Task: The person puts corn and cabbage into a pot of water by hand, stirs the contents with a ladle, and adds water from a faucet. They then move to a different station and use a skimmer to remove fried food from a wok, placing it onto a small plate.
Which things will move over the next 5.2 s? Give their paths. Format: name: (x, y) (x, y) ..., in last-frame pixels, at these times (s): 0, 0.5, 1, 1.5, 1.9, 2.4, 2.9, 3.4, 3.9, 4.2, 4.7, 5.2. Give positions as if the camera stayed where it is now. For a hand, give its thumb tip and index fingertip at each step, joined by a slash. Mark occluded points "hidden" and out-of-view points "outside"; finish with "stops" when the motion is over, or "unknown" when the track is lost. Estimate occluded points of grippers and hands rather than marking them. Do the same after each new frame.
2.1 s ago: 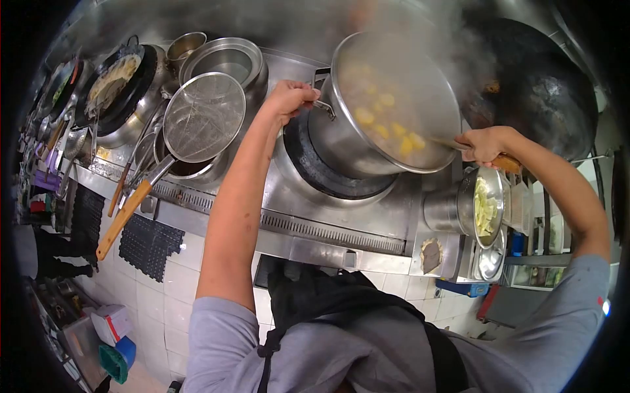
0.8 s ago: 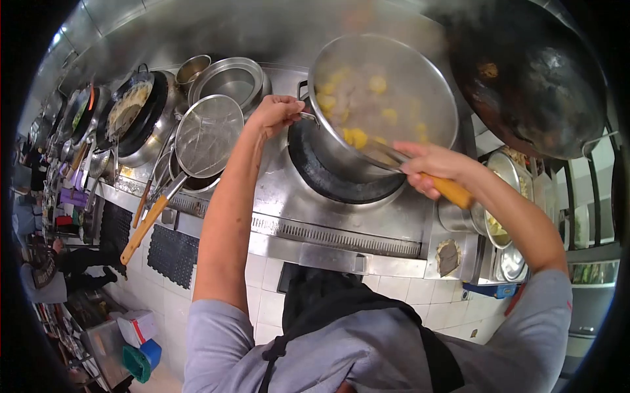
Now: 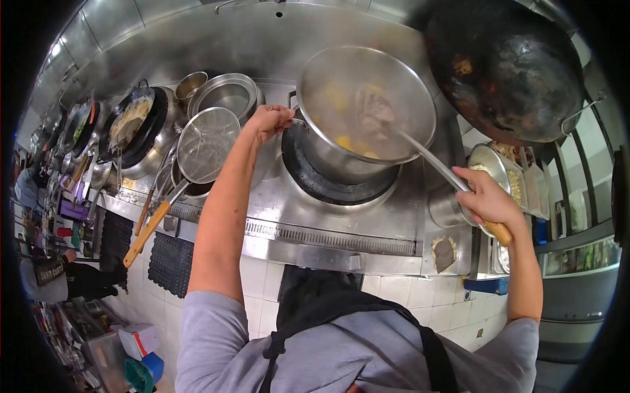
long steel ladle with wooden handle: (425, 153) (401, 116) (433, 147) (411, 139) (414, 146) (405, 157) (252, 142) (243, 111) (223, 90) (223, 99) (219, 98) (216, 92)
metal swivel faucet spout: (228, 2) (228, 2) (228, 2) (228, 2) (228, 2) (228, 2) outside outside (238, 4) stops
left hand: (293, 112)/(292, 115) (294, 113)/(292, 114) (294, 112)/(291, 114) (275, 256)/(277, 253) (278, 276)/(284, 274) (196, 117)/(201, 111) (216, 20)/(212, 10) (226, 14)/(224, 5) (230, 13)/(226, 11) (197, 23)/(197, 11) (129, 76)/(132, 64) (115, 98)/(118, 82)
right hand: (460, 199)/(452, 173) (440, 152)/(428, 125) (501, 206)/(484, 168) (433, 212)/(436, 179) (416, 221)/(429, 195) (411, 242)/(405, 206) (253, 207)/(263, 183) (237, 155)/(240, 152) (223, 102)/(226, 105) (224, 106)/(226, 108) (223, 103)/(224, 106) (221, 97)/(222, 101)

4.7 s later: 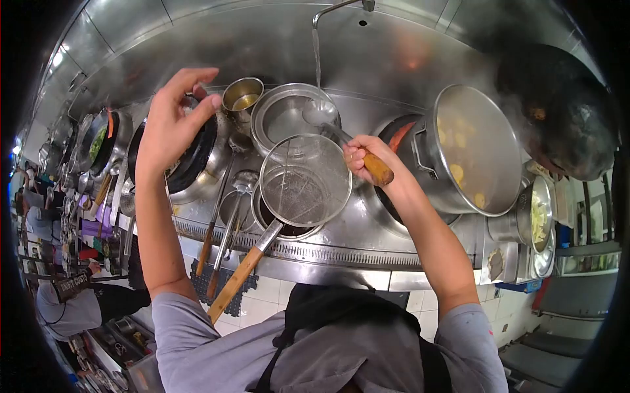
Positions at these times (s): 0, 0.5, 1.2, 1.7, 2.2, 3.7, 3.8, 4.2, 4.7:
long steel ladle with wooden handle: (341, 135) (341, 128) (346, 125) (380, 115) (515, 179) (355, 131) (359, 132) (353, 131) (351, 135)
left hand: (220, 99)/(216, 75) (204, 140)/(202, 110) (223, 156)/(222, 120) (233, 159)/(233, 126) (305, 155)/(310, 124) (319, 194)/(330, 154) (325, 194)/(332, 154) (323, 190)/(333, 152) unknown
right hand: (349, 142)/(348, 146) (351, 136)/(351, 141) (357, 130)/(362, 136) (400, 122)/(390, 128) (541, 242)/(524, 214) (351, 136)/(360, 140) (353, 135)/(361, 139) (355, 135)/(364, 139) (361, 140)/(370, 144)

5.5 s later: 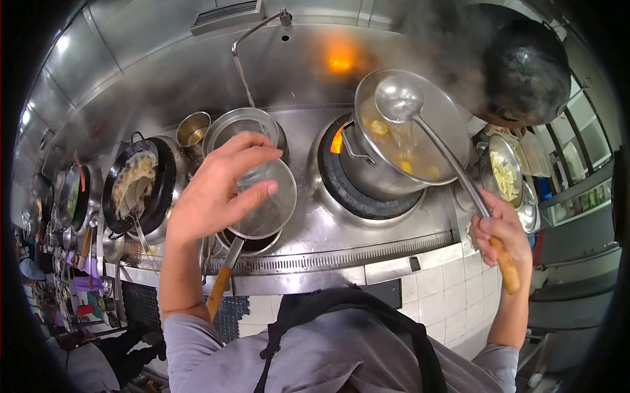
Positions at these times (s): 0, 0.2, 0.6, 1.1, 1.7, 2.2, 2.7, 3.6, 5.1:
long steel ladle with wooden handle: (452, 160) (446, 150) (305, 133) (271, 149) (273, 139) (272, 141) (281, 140) (447, 149) (279, 142)
left hand: (272, 186)/(275, 155) (275, 185)/(281, 152) (268, 200)/(272, 162) (217, 207)/(214, 175) (229, 199)/(230, 167) (230, 201)/(228, 168) (238, 203)/(236, 169) (289, 195)/(297, 159) (248, 207)/(248, 171)
right hand: (483, 225)/(468, 191) (467, 224)/(469, 183) (314, 160)/(318, 160) (275, 149)/(281, 151) (276, 143)/(284, 144) (277, 145)/(284, 146) (289, 142)/(296, 146) (468, 220)/(469, 179) (270, 143)/(278, 146)

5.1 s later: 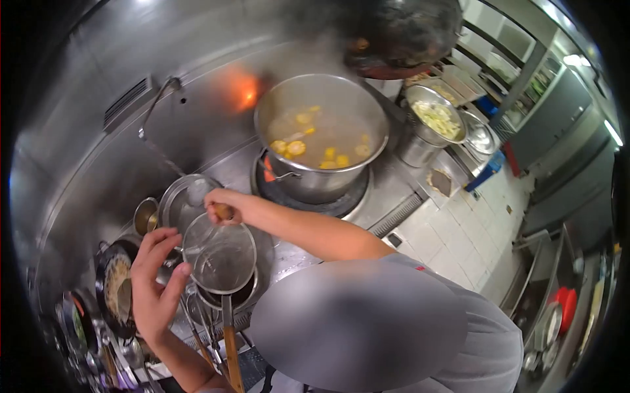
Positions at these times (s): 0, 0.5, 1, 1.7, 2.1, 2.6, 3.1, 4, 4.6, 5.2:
long steel ladle with wooden handle: (210, 199) (207, 208) (207, 203) (341, 142) (338, 131) (208, 200) (204, 203) (207, 204) (206, 198) (341, 139)
left hand: (190, 270)/(178, 243) (175, 280)/(163, 254) (180, 275)/(169, 249) (216, 244)/(206, 216) (212, 240)/(205, 210) (185, 264)/(174, 238) (170, 264)/(160, 240) (169, 258)/(158, 234) (162, 263)/(149, 238) (192, 229)/(183, 204)
right hand: (204, 204)/(211, 204) (209, 207)/(217, 204) (210, 201)/(218, 199) (403, 172)/(368, 160) (386, 189)/(370, 150) (214, 203)/(221, 203) (206, 203)/(213, 202) (208, 202)/(216, 201) (217, 192)/(217, 200) (403, 182)/(374, 156)

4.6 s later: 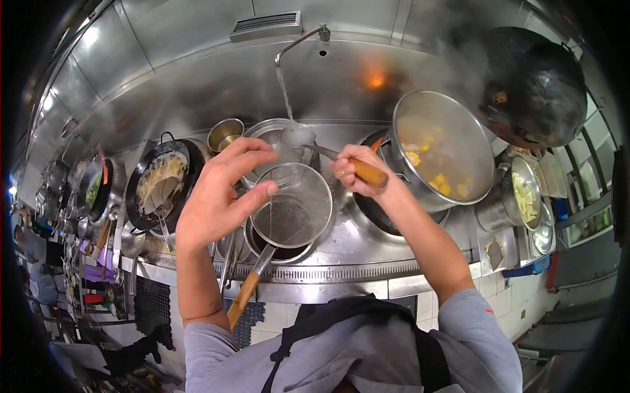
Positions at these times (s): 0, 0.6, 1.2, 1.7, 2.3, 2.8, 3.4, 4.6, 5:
long steel ladle with wooden handle: (327, 152) (480, 177) (356, 144) (315, 156) (326, 153) (311, 152) (315, 152) (390, 144) (319, 149)
left hand: (276, 190)/(274, 158) (334, 177)/(333, 148) (334, 187)/(333, 153) (269, 191)/(268, 162) (295, 185)/(294, 155) (270, 183)/(267, 156) (269, 182)/(267, 155) (318, 176)/(321, 148) (275, 182)/(274, 156)
right hand: (341, 154)/(336, 161) (508, 238)/(493, 205) (368, 177)/(367, 175) (320, 156)/(326, 159) (325, 145)/(326, 155) (317, 154)/(322, 157) (327, 153)/(328, 158) (408, 196)/(404, 174) (325, 151)/(330, 155)

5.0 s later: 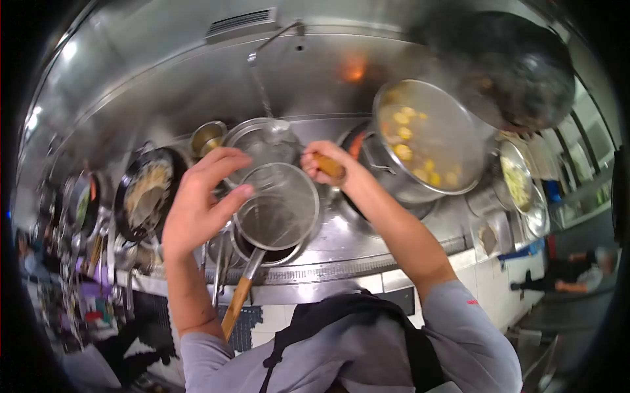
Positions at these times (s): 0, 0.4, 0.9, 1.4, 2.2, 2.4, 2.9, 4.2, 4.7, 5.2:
long steel ladle with wooden handle: (299, 147) (295, 147) (293, 152) (288, 152) (296, 149) (297, 152) (296, 154) (479, 157) (461, 142) (474, 162)
left hand: (250, 190)/(247, 163) (239, 176)/(238, 154) (253, 159)/(250, 138) (233, 124)/(233, 112) (242, 65)/(242, 62) (250, 59)/(249, 56) (255, 56)/(253, 55) (376, 227)/(374, 218) (365, 184)/(362, 182) (369, 149)/(371, 155)
right hand: (305, 150)/(311, 153) (298, 147)/(305, 151) (305, 147)/(312, 153) (299, 149)/(301, 155) (301, 154)/(306, 158) (303, 157)/(305, 161) (307, 160)/(313, 163) (498, 197)/(494, 167) (480, 153)/(466, 138) (488, 175)/(473, 163)

